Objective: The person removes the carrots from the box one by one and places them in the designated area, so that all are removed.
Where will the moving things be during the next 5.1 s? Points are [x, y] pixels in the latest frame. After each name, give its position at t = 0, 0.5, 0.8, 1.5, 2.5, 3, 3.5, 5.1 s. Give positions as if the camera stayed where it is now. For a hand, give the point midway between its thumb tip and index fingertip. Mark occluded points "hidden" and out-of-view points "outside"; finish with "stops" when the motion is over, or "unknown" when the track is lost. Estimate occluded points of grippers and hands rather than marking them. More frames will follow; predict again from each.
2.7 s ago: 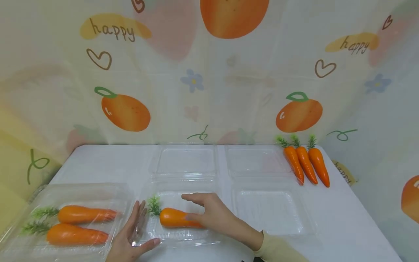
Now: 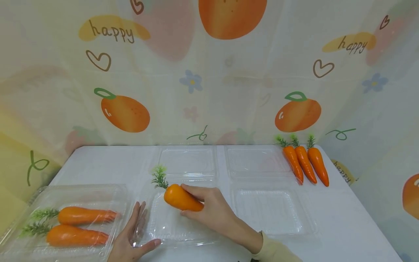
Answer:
plump toy carrot with green leaves: [185, 200] [201, 197] [214, 193] [248, 180] [298, 181] [315, 187] [321, 199] [320, 209]
right hand: [177, 199] [193, 195] [206, 191] [239, 177] [290, 172] [307, 177] [313, 187] [307, 180]

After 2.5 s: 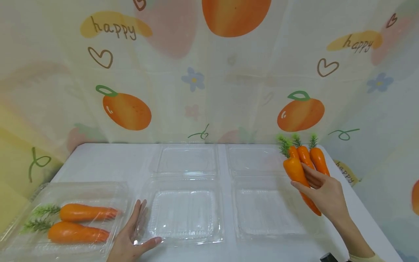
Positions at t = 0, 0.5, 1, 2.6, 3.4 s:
plump toy carrot with green leaves: [301, 182] [317, 188] [323, 199] [322, 210] [322, 210]
right hand: [292, 172] [309, 177] [315, 188] [309, 180] [247, 179]

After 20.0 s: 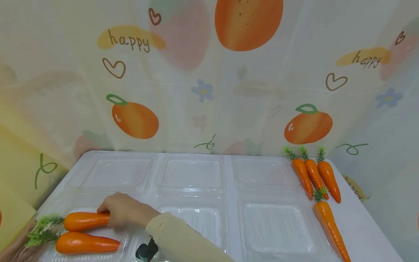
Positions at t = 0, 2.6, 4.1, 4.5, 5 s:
slender toy carrot with green leaves: [89, 221] [120, 202] [160, 191] [172, 188] [185, 183]
left hand: [241, 146] [35, 229] stops
right hand: [100, 218] [132, 201] [169, 192] [179, 190] [192, 187]

